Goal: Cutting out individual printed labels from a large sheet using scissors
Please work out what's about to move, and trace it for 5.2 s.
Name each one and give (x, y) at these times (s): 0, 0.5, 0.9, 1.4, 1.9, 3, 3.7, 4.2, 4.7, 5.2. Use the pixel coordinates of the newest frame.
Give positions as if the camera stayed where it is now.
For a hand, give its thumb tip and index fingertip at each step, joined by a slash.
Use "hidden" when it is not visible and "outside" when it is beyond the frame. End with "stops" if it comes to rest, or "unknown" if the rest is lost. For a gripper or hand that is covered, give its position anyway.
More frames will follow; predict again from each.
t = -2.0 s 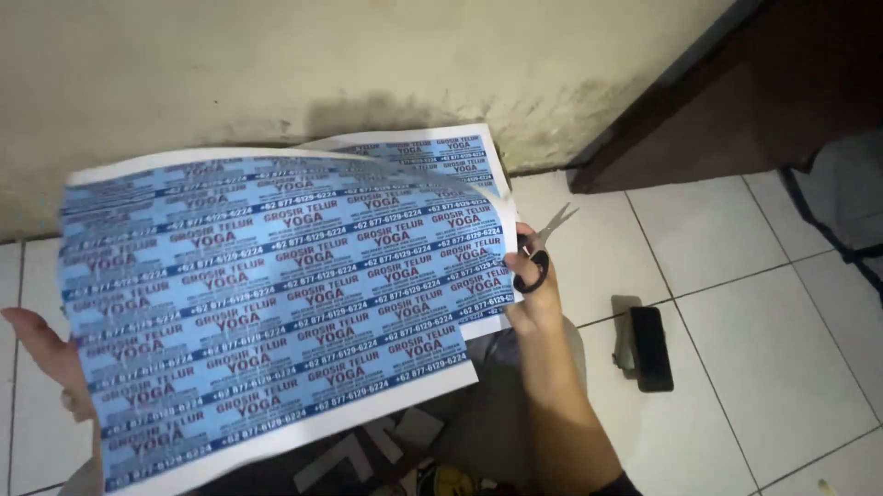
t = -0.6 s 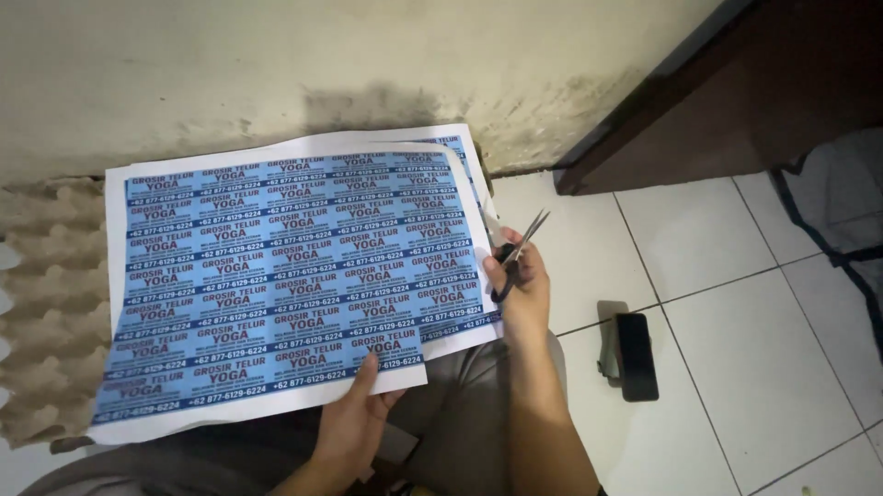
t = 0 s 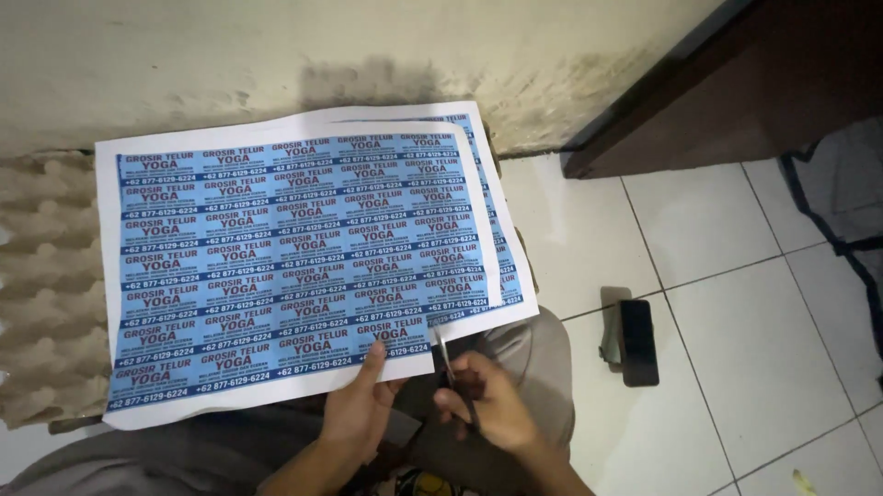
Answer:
blue printed label sheet with notched corner: (297, 267) (293, 273) (290, 281) (288, 278) (288, 278) (288, 282) (291, 280) (291, 285) (291, 287) (302, 289)
black-handled scissors: (451, 378) (437, 367) (436, 364) (435, 364) (434, 364) (435, 360) (434, 357) (435, 354) stops
left hand: (374, 351)/(382, 333) (377, 363)/(378, 337) (390, 398)/(387, 359) (379, 364)/(390, 340) (380, 363)/(393, 342) (383, 362)/(399, 343) (382, 364)/(398, 350) (383, 366)/(398, 348) (385, 365)/(404, 355) (386, 372)/(397, 359)
right hand: (441, 398)/(443, 378) (423, 379)/(428, 364) (423, 376)/(428, 362) (420, 375)/(428, 363) (420, 376)/(428, 362) (420, 371)/(431, 361) (419, 367)/(431, 361) (418, 362)/(431, 356) (417, 363)/(430, 355) (419, 355)/(430, 347)

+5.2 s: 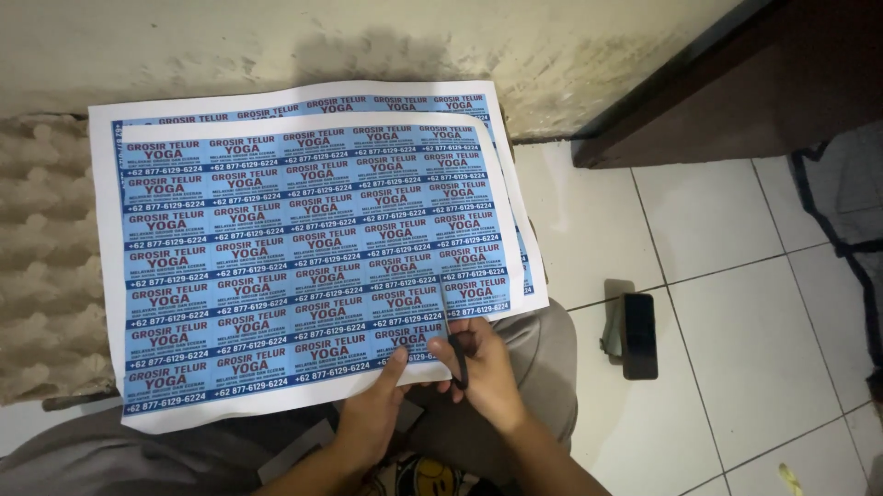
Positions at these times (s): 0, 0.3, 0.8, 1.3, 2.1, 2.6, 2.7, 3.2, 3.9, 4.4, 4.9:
blue printed label sheet with notched corner: (312, 266) (312, 266) (316, 259) (282, 242) (297, 267) (378, 234) (371, 255) (368, 250) (354, 246) (349, 235) (348, 235)
black-handled scissors: (451, 336) (451, 336) (452, 336) (581, 312) (546, 344) (523, 406) (519, 411) (508, 384) (444, 485) (431, 469) (431, 468)
left hand: (397, 358)/(407, 345) (398, 357)/(404, 338) (394, 353)/(405, 352) (342, 343)/(349, 307) (298, 409)/(308, 378) (248, 346)/(233, 299) (254, 376)/(223, 331) (378, 429)/(334, 397) (383, 417)/(376, 360) (391, 431)/(374, 364) (389, 433)/(371, 364)
right hand: (434, 343)/(443, 335) (434, 344)/(443, 336) (442, 349)/(446, 336) (597, 324)/(546, 297) (519, 350)/(519, 309) (499, 392)/(519, 345) (495, 397)/(520, 346) (487, 367)/(506, 329) outside/(440, 481) outside/(430, 464) outside/(429, 464)

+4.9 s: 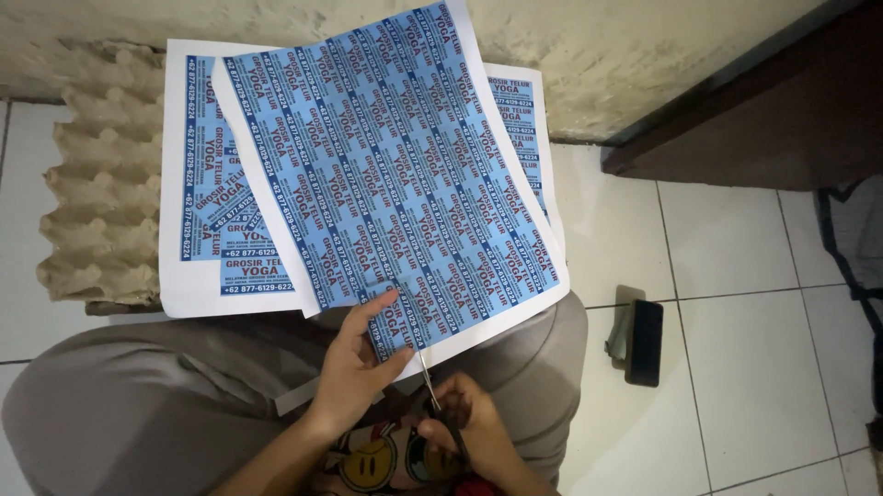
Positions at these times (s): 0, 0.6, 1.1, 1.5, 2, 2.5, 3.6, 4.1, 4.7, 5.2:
blue printed label sheet with notched corner: (389, 178) (391, 178) (390, 179) (391, 179) (397, 193) (390, 195) stops
black-handled scissors: (436, 405) (436, 406) (436, 404) (436, 402) (433, 399) (432, 393) (427, 383) (425, 382) stops
left hand: (406, 359)/(396, 296) (409, 358)/(398, 296) (410, 361)/(400, 299) (410, 360)/(399, 299) (396, 348)/(395, 306) (399, 348)/(397, 304) (400, 351)/(398, 306) (399, 353)/(398, 308) (395, 349)/(390, 304) (391, 343)/(383, 297)
right hand: (423, 427)/(434, 404) (422, 429)/(439, 411) (422, 422)/(437, 402) (420, 420)/(437, 403) (418, 419)/(433, 400) (419, 403)/(431, 389) (413, 392)/(420, 370) (413, 390)/(418, 365) (409, 393)/(420, 364) (407, 404)/(413, 370)

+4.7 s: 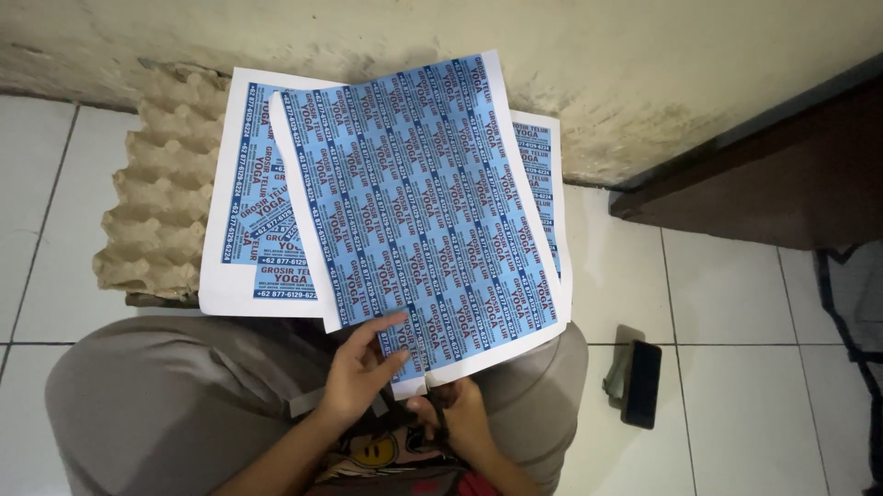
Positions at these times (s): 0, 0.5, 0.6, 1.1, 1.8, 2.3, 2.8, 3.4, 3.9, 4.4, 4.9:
black-handled scissors: (428, 394) (426, 390) (426, 390) (426, 384) (426, 382) (425, 382) (426, 380) (424, 376) stops
right hand: (414, 404)/(425, 377) (411, 414)/(418, 383) (416, 416)/(422, 383) (426, 409)/(424, 384) (422, 401)/(423, 383) (421, 403)/(425, 378) (424, 397)/(424, 379) (422, 394)/(430, 365) (422, 388)/(431, 359) (421, 385)/(432, 359) (428, 394)/(425, 387)

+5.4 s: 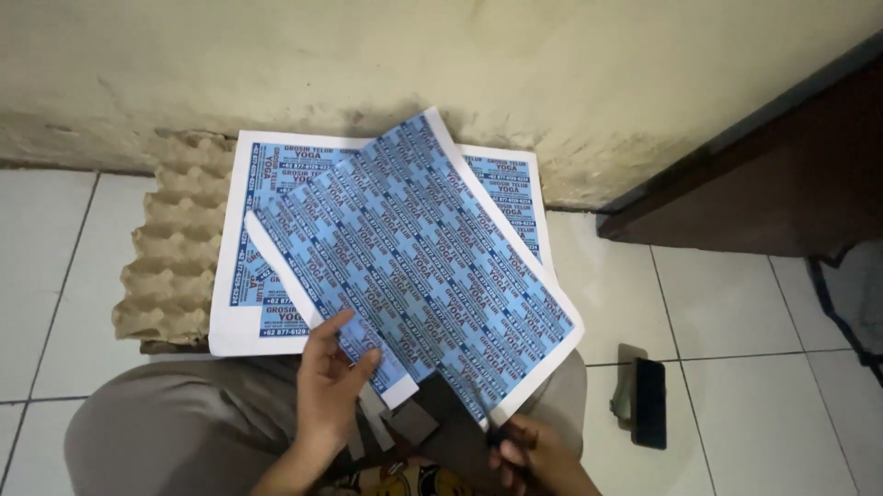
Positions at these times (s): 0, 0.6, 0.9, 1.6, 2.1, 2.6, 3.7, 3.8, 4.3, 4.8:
black-handled scissors: (493, 433) (560, 374) (480, 302) (459, 312) (406, 372) (406, 368) (422, 390) (422, 392) (423, 415) (421, 420)
single blue printed label: (370, 355) (367, 298) (384, 302) (365, 328) (347, 316) (346, 321) (362, 349) (361, 353) (357, 372) (354, 375)
left hand: (374, 360)/(351, 316) (356, 299)/(323, 283) (377, 305)/(348, 284) (392, 329)/(390, 316) (381, 319)/(376, 312) (383, 323)/(378, 314) (399, 349)/(397, 342) (400, 352)/(396, 346) (393, 377)/(388, 366) (370, 384)/(364, 366)
right hand: (502, 443)/(494, 431) (551, 398)/(545, 361) (440, 324)/(468, 276) (422, 332)/(450, 284) (390, 401)/(406, 359) (390, 397)/(406, 361) (404, 418)/(417, 379) (406, 422)/(418, 381) (407, 447)/(419, 404) (406, 451)/(415, 406)

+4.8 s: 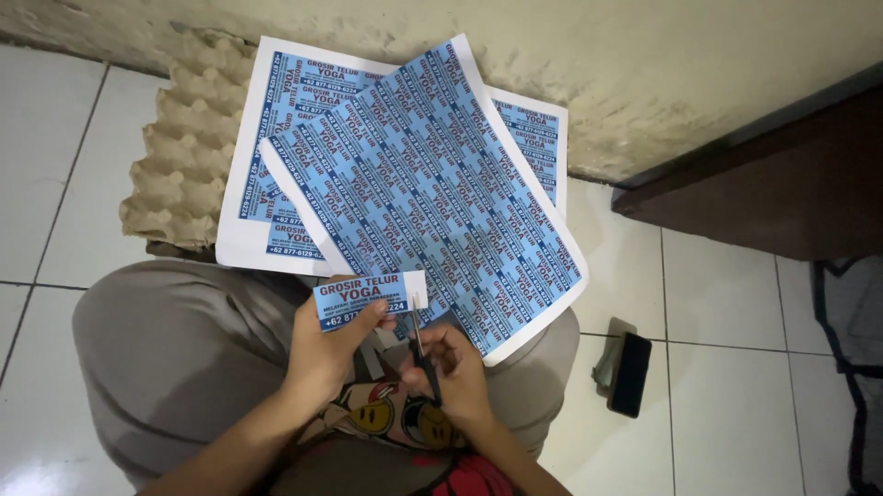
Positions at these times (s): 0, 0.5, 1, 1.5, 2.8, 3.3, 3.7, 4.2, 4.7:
single blue printed label: (363, 300) (362, 306) (360, 303) (362, 305) (375, 299) (373, 310) (377, 322) stops
left hand: (377, 310)/(373, 294) (380, 315)/(376, 296) (380, 311)/(378, 295) (382, 313)/(378, 297) (362, 305)/(337, 254) (378, 308)/(391, 293) (382, 319)/(394, 303) (384, 319)/(396, 304) (386, 324)/(400, 309)

